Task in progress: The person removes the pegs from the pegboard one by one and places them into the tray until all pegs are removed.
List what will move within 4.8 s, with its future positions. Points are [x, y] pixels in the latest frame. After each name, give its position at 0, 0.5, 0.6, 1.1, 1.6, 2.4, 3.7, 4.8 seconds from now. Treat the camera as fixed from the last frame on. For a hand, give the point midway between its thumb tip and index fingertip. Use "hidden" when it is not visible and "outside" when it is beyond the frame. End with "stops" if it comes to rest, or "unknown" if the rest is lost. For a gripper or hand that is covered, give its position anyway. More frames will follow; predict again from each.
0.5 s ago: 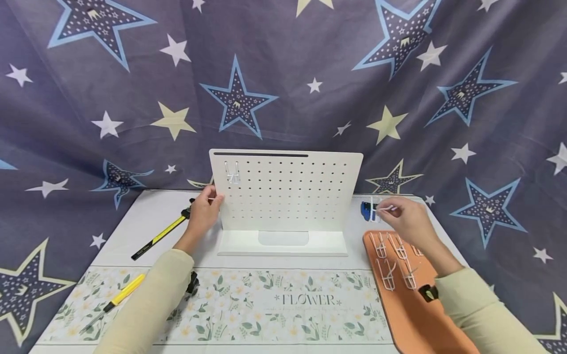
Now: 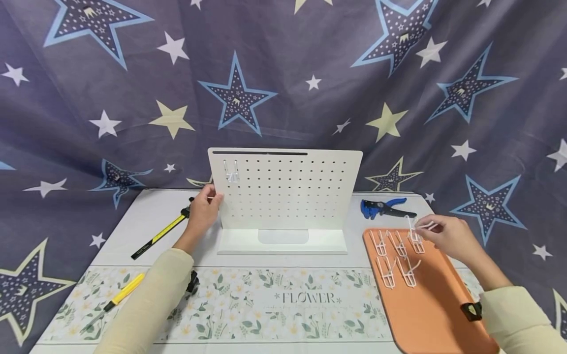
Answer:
white wire peg hook: [413, 230] [428, 260] [427, 263] [424, 269] stops
right hand: [408, 228] [420, 258] [419, 261] [418, 267] [423, 264] [392, 217] [248, 178] [227, 173]

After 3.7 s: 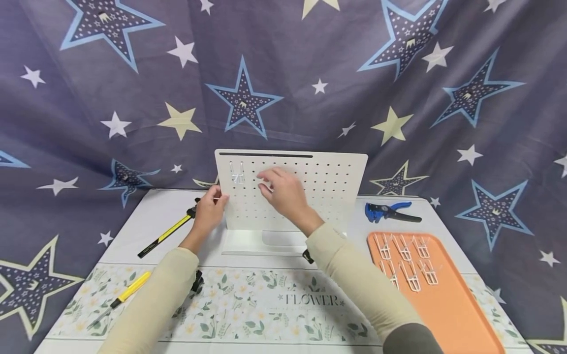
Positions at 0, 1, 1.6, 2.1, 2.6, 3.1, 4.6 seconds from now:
white wire peg hook: [237, 174] [237, 174] [239, 179] [270, 184] [319, 188] [381, 204] [444, 269]
right hand: [254, 180] [233, 174] [238, 176] [268, 182] [317, 189] [378, 202] [438, 267]

